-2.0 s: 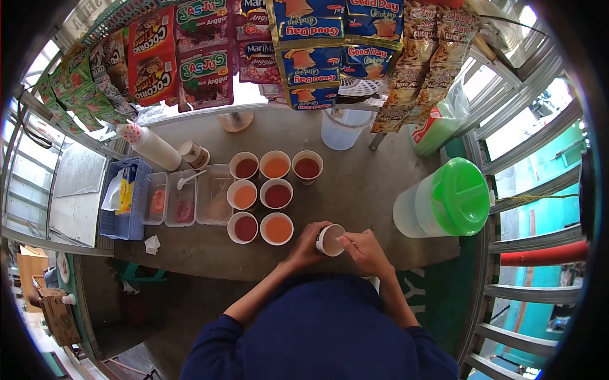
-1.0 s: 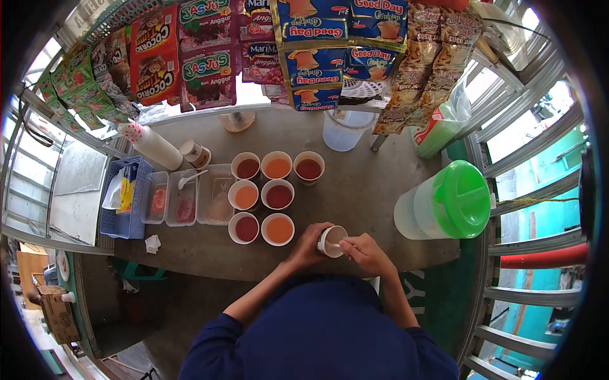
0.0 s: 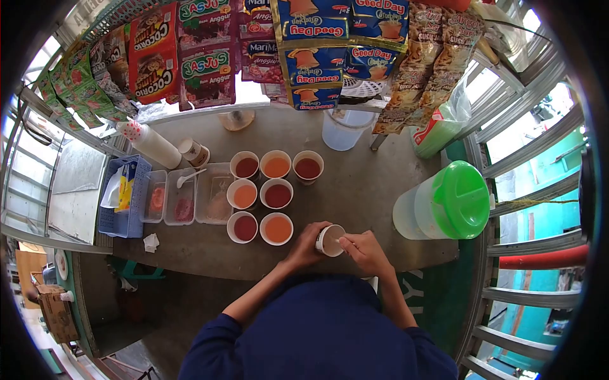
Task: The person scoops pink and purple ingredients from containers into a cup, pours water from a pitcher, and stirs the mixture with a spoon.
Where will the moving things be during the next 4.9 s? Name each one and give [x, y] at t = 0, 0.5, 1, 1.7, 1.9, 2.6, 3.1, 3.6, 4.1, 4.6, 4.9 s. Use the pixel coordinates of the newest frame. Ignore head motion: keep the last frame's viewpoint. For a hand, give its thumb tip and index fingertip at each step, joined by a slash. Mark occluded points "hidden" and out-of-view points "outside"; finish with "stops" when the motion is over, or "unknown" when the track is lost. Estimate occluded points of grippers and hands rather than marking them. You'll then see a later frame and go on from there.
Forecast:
right hand: [342, 242]/[344, 251] [343, 239]/[347, 252] [343, 242]/[345, 250] [342, 239]/[348, 251] [343, 240]/[348, 251] [342, 242]/[346, 250] [344, 241]/[349, 253] [345, 240]/[349, 252] [344, 241]/[345, 249] [354, 234]/[351, 237] [350, 237]/[346, 240]

